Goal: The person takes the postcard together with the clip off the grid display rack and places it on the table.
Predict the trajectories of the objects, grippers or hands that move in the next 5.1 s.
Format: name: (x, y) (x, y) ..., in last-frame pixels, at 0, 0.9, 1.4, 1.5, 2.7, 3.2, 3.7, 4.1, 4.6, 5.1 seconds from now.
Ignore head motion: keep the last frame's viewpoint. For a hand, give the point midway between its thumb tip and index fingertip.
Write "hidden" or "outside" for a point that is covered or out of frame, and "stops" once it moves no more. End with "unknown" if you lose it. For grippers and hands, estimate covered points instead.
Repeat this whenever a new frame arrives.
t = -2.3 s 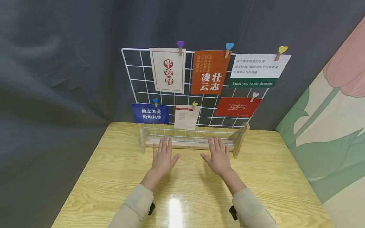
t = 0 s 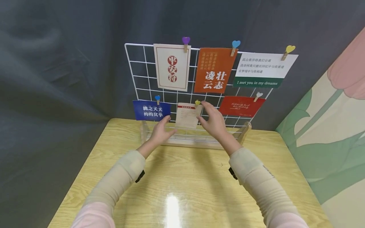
white postcard with red header stripe: (188, 116) (188, 116) (188, 116) (188, 117) (188, 117) (188, 119) (187, 120) (186, 123) (181, 128) (177, 134)
yellow heart wooden clip: (197, 104) (197, 104) (197, 104) (197, 104) (197, 104) (197, 104) (197, 104) (200, 106) (200, 113) (202, 123)
left hand: (177, 122) (179, 119) (181, 118) (182, 118) (183, 117) (183, 118) (181, 119) (179, 122) (175, 127) (172, 132)
right hand: (203, 109) (200, 105) (201, 102) (200, 101) (201, 101) (202, 102) (202, 100) (204, 103) (205, 111) (207, 121)

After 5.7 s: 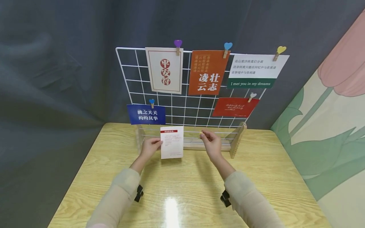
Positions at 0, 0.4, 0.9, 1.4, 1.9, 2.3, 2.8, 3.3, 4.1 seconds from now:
white postcard with red header stripe: (172, 142) (170, 148) (167, 151) (164, 155) (157, 160) (151, 163) (145, 168) (139, 170) (128, 171)
yellow heart wooden clip: (201, 134) (202, 141) (206, 148) (210, 154) (216, 158) (221, 162) (235, 170) (243, 175) (259, 184)
left hand: (166, 141) (165, 146) (162, 149) (159, 152) (152, 158) (146, 161) (139, 165) (132, 167) (121, 170)
right hand: (205, 133) (206, 140) (209, 147) (214, 153) (219, 157) (225, 160) (238, 168) (248, 173) (265, 181)

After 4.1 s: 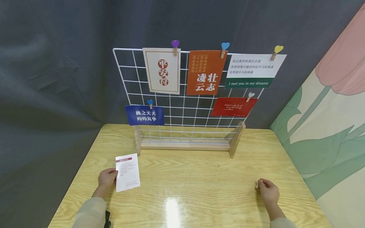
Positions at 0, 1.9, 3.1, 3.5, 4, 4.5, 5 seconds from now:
yellow heart wooden clip: (258, 184) (270, 191) stops
left hand: (120, 171) (110, 166) (87, 141) (86, 130) (86, 116) (99, 95) (110, 77)
right hand: (264, 181) (284, 190) (303, 173) (306, 161) (307, 136) (307, 116) (301, 102)

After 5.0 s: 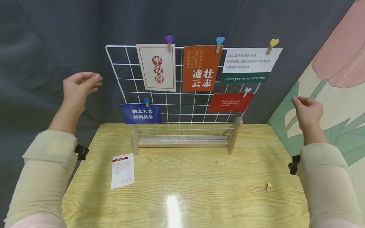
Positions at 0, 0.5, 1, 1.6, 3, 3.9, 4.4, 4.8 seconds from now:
left hand: (103, 75) (113, 67) (117, 54) (146, 49) (203, 65) (215, 71) (223, 74) (226, 77)
right hand: (298, 97) (296, 77) (297, 62) (293, 48) (277, 43) (274, 40) stops

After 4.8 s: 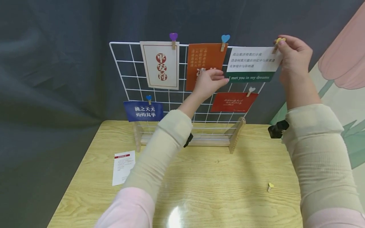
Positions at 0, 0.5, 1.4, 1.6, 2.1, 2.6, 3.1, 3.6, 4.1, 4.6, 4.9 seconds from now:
white and green postcard: (254, 65) (254, 64) (255, 66) (253, 67) (250, 72) (241, 75) (239, 82) (229, 87) (223, 94) (219, 100) (215, 107)
yellow heart wooden clip: (278, 44) (277, 44) (278, 45) (277, 45) (282, 42) (290, 46) (292, 56) (289, 67) (283, 86) (277, 103) (275, 107)
left hand: (230, 76) (232, 78) (233, 80) (231, 80) (226, 82) (219, 85) (216, 91) (208, 96) (203, 102) (200, 109) (197, 116)
right hand: (282, 38) (281, 38) (284, 38) (284, 38) (290, 37) (297, 40) (298, 51) (296, 63) (290, 81) (283, 97) (280, 102)

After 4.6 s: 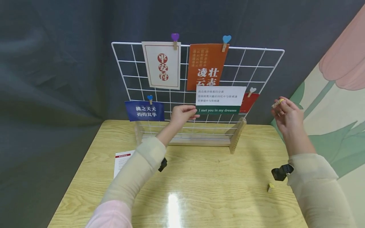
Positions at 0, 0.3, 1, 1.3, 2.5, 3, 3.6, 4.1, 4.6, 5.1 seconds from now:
white and green postcard: (220, 101) (216, 107) (206, 118) (201, 123) (188, 135) (183, 140) (175, 147) (166, 150) (160, 153) (157, 154)
yellow heart wooden clip: (278, 103) (276, 108) (269, 120) (267, 127) (267, 146) (270, 155) (277, 169) (280, 178) (277, 184) (275, 187)
left hand: (201, 109) (198, 116) (190, 127) (187, 131) (176, 143) (171, 148) (164, 155) (156, 159) (150, 161) (145, 162)
right hand: (284, 98) (281, 103) (275, 117) (272, 123) (272, 142) (275, 152) (282, 167) (284, 176) (283, 181) (281, 186)

